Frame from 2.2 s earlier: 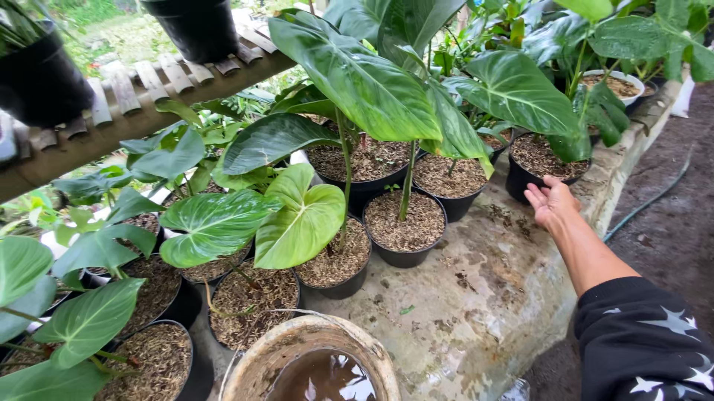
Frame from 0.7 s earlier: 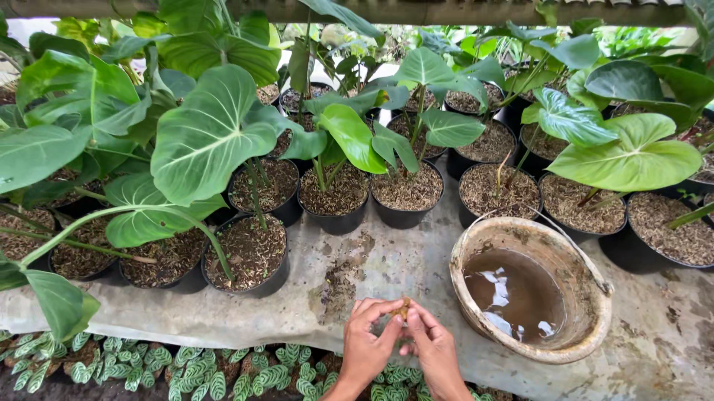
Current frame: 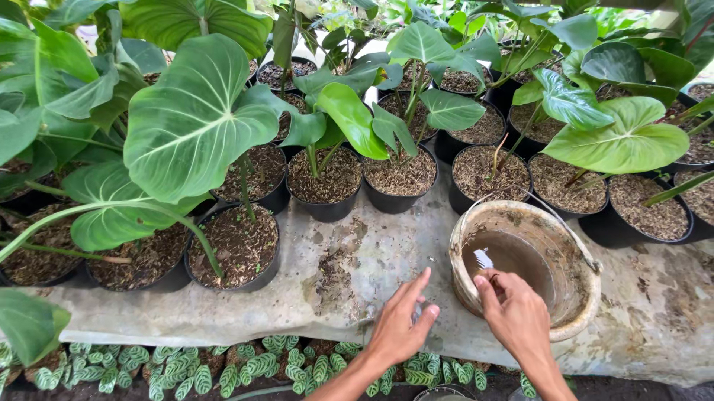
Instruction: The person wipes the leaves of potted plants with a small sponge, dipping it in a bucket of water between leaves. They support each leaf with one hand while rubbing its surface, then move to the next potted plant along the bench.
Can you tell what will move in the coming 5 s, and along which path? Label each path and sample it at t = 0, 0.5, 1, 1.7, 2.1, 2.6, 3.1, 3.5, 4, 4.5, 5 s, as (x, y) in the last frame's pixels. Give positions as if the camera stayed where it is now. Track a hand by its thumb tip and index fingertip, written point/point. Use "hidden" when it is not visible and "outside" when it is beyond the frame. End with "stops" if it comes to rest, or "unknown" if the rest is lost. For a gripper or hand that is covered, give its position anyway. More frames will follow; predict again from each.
small brown sponge: (486, 281) hidden hidden (481, 278) (473, 270) (466, 264) (464, 266) (461, 263) (469, 260) (493, 283) (501, 271)
monstera plant with one lime-green leaf in a black pot: (325, 165) (325, 165) (325, 165) (325, 165) (318, 166) (317, 180) (342, 215) (367, 221) (377, 222) (412, 235) (412, 235)
left hand: (434, 311)/(430, 272) (444, 313)/(466, 287) (448, 321)/(473, 298) (313, 215)/(294, 215) (305, 198)/(287, 200) (298, 217)/(287, 215) (306, 249)/(311, 239) (325, 225)/(332, 214) (332, 232)/(331, 217) (476, 327)/(486, 306) (494, 281)/(503, 256)
right hand: (480, 276)/(485, 270) (484, 296)/(489, 293) (494, 310)/(500, 304) (475, 283)/(483, 278) (468, 274)/(473, 267) (462, 270)/(466, 262) (460, 270)/(464, 263) (459, 271)/(463, 261) (467, 267)/(471, 251) (498, 291)/(506, 283) (520, 267)/(518, 271)

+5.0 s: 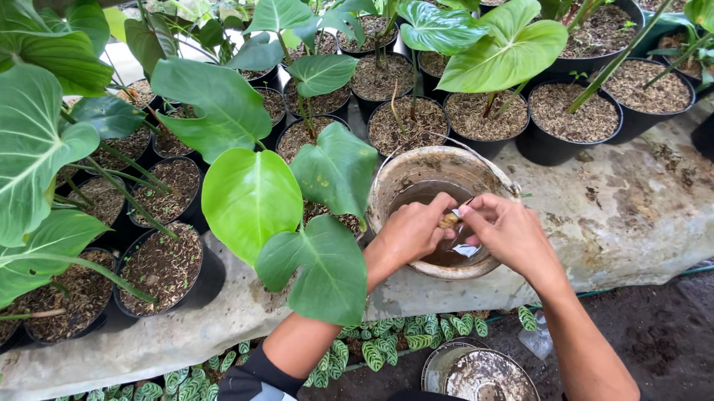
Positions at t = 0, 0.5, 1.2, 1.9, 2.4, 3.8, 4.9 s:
small brown sponge: (451, 219) (440, 215) (425, 208) (339, 255) (278, 289) (367, 271) hidden
left hand: (447, 231)/(449, 204) (426, 223)/(427, 222) (419, 214)/(424, 198) (365, 256)/(363, 240) (277, 295)/(271, 283) (363, 302)/(367, 284) (350, 245)/(351, 217)
right hand: (465, 210)/(468, 214) (471, 231)/(473, 227) (455, 218)/(449, 208) (432, 230)/(420, 214) (370, 238)/(331, 226) (392, 227)/(348, 231) (413, 229)/(350, 230)

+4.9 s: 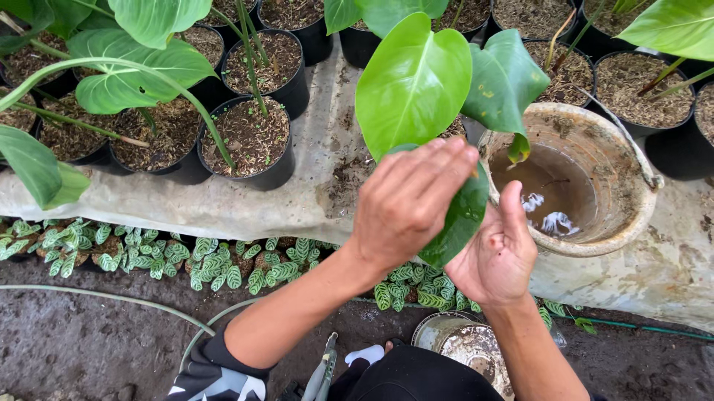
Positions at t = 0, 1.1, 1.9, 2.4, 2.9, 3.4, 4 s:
small brown sponge: hidden (314, 207) (354, 200) (397, 194) (398, 187) (399, 179) hidden
left hand: (452, 176)/(470, 146) (309, 212)/(312, 201) (421, 163)/(444, 146) (372, 213)/(388, 201) (373, 167)/(393, 153) (367, 205)/(389, 187) (415, 196)/(436, 177)
right hand: (517, 185)/(445, 164) (524, 175)/(444, 152) (529, 172)/(442, 147) (548, 183)/(444, 174) (493, 192)/(440, 160) (498, 196)/(447, 168) (467, 213)/(439, 183)

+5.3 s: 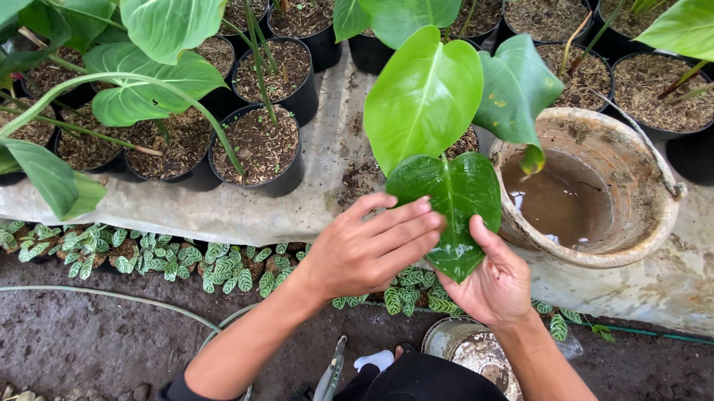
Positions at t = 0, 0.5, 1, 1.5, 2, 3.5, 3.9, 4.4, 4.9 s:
small brown sponge: (440, 222) (434, 224) (429, 226) (423, 228) hidden hidden (476, 236) (512, 195) (547, 156)
left hand: (412, 246)/(431, 232) (417, 220)/(427, 202) (439, 285)/(457, 269) (414, 255)/(426, 240) (433, 209)/(449, 190) (405, 307)/(425, 302) (462, 240)/(477, 231) (533, 185)/(530, 187) (532, 161)/(546, 145)
right hand: (481, 220)/(448, 198) (474, 222)/(440, 198) (485, 209)/(430, 189) (485, 215)/(433, 193) (471, 224)/(447, 198) (524, 215)/(454, 184) (549, 233)/(531, 193) (625, 256)/(620, 229) (571, 245)/(554, 217)

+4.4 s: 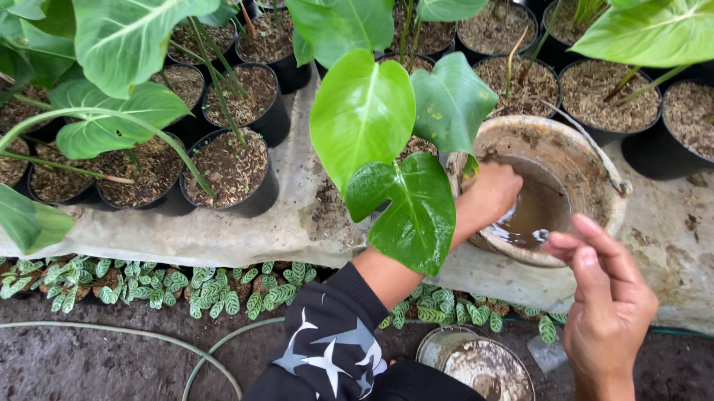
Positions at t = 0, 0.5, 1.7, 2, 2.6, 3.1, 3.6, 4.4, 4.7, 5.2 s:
small brown sponge: (479, 201) (510, 162) (330, 203) (413, 176) (369, 221) (364, 251) (370, 267) (383, 294) (384, 206) (374, 210)
left hand: (506, 190)/(504, 192) (496, 168)/(507, 152) (323, 216)/(320, 187) (400, 218)/(410, 188) (351, 237)/(371, 230) (340, 262)/(362, 253) (423, 213)/(436, 186) (364, 300)/(376, 300) (368, 218)/(379, 208) (376, 210)/(395, 197)
right hand: (586, 253)/(580, 227) (534, 247)/(518, 220) (421, 226)/(411, 183) (440, 217)/(412, 191) (447, 210)/(407, 191) (450, 212)/(391, 206) (458, 223)/(421, 196) (490, 206)/(409, 191) (504, 191)/(410, 173) (513, 202)/(411, 178)

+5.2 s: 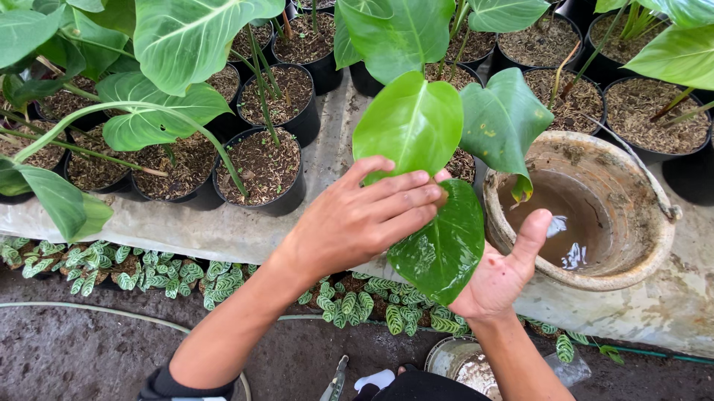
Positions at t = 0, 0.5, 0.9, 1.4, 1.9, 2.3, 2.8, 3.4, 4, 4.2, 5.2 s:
small brown sponge: (409, 220) (398, 222) (365, 254) (377, 293) hidden hidden hidden hidden (514, 237) hidden hidden
monstera plant with one lime-green leaf in a black pot: (433, 156) (433, 156) (433, 156) (433, 156) (428, 167) (399, 159) (397, 164) (392, 169) (397, 155) stops
left hand: (410, 219)/(430, 207) (379, 250)/(395, 236) (349, 263)/(362, 252) (372, 289)/(372, 266) (377, 216)/(376, 195) (358, 208)/(363, 208) (348, 226)/(358, 223) (338, 219)/(345, 214) (495, 238)/(508, 224) (528, 226)/(530, 226) (410, 219)/(413, 207)
right hand: (549, 219)/(443, 187) (549, 219)/(450, 180) (497, 237)/(442, 207) (461, 271)/(446, 264) (455, 250)/(440, 245) (438, 229)/(430, 234) (415, 241)/(418, 241) (420, 246)/(409, 253) (574, 313)/(548, 280) (602, 323)/(573, 298) (482, 180)/(452, 155)

